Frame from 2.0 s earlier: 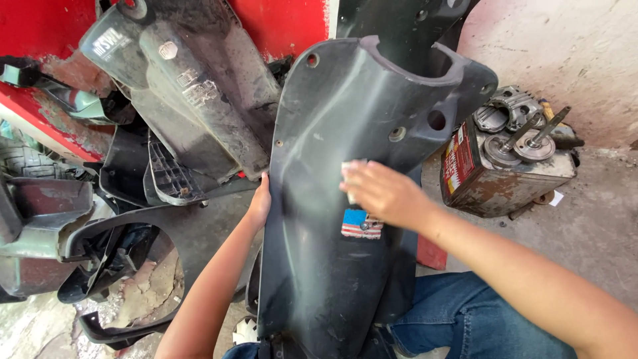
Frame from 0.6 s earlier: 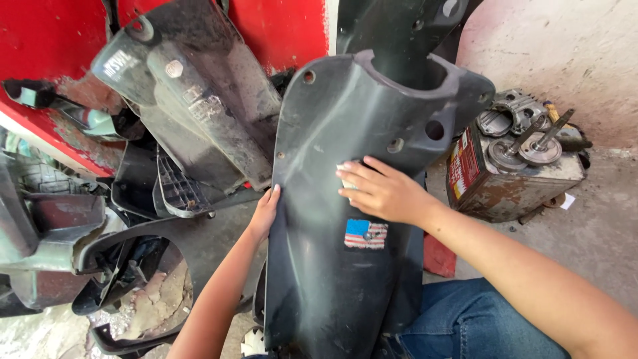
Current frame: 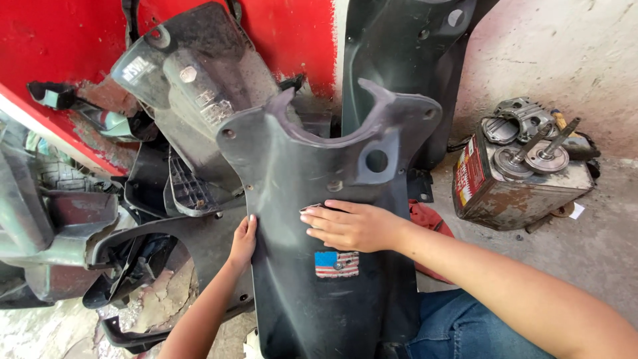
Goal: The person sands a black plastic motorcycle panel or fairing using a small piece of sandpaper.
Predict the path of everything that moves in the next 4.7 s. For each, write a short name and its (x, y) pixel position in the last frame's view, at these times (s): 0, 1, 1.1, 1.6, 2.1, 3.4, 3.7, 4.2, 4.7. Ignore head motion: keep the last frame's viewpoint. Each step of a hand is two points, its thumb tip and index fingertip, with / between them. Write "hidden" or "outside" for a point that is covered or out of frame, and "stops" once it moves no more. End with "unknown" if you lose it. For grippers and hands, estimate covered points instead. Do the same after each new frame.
black plastic fairing with flag sticker: (333, 231) (341, 221) (341, 221) (341, 220) (336, 225) (316, 230) stops
small piece of sandpaper: (314, 214) (312, 229) (313, 247) (313, 249) (314, 223) (307, 227) (310, 269) (305, 282) (294, 240)
left hand: (253, 217)/(264, 218) (264, 216)/(271, 219) (264, 216)/(271, 219) (264, 214)/(271, 218) (256, 204)/(254, 212) (221, 118)/(207, 143) (219, 119)/(208, 143) stops
right hand: (326, 243)/(310, 229) (324, 244)/(302, 229) (324, 267)/(302, 252) (325, 262)/(303, 249) (324, 236)/(304, 222) (316, 241)/(299, 229) (320, 286)/(302, 275) (318, 292)/(309, 290) (303, 274)/(294, 261)

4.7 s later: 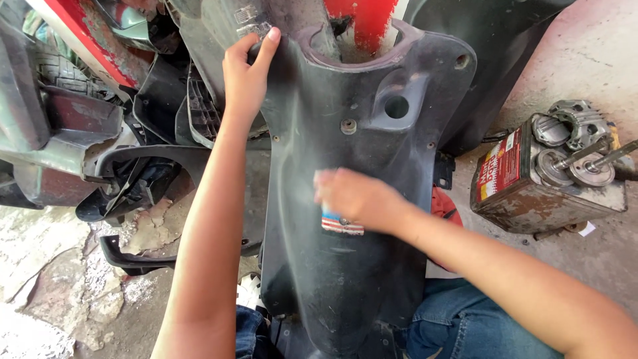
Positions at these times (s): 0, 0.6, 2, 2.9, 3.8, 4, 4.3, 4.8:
small piece of sandpaper: (325, 188) (348, 207) (359, 238) (345, 154) (364, 155) (366, 148) (361, 160) (367, 130)
left hand: (275, 31)/(260, 62) (269, 31)/(263, 54) (264, 36)/(255, 64) stops
right hand: (327, 224)/(321, 210) (359, 218)/(349, 209) (370, 249)/(351, 242) (356, 181)/(335, 166) (378, 169)/(358, 151) (375, 176)/(356, 163) (370, 180)/(354, 163) (368, 160)/(356, 138)

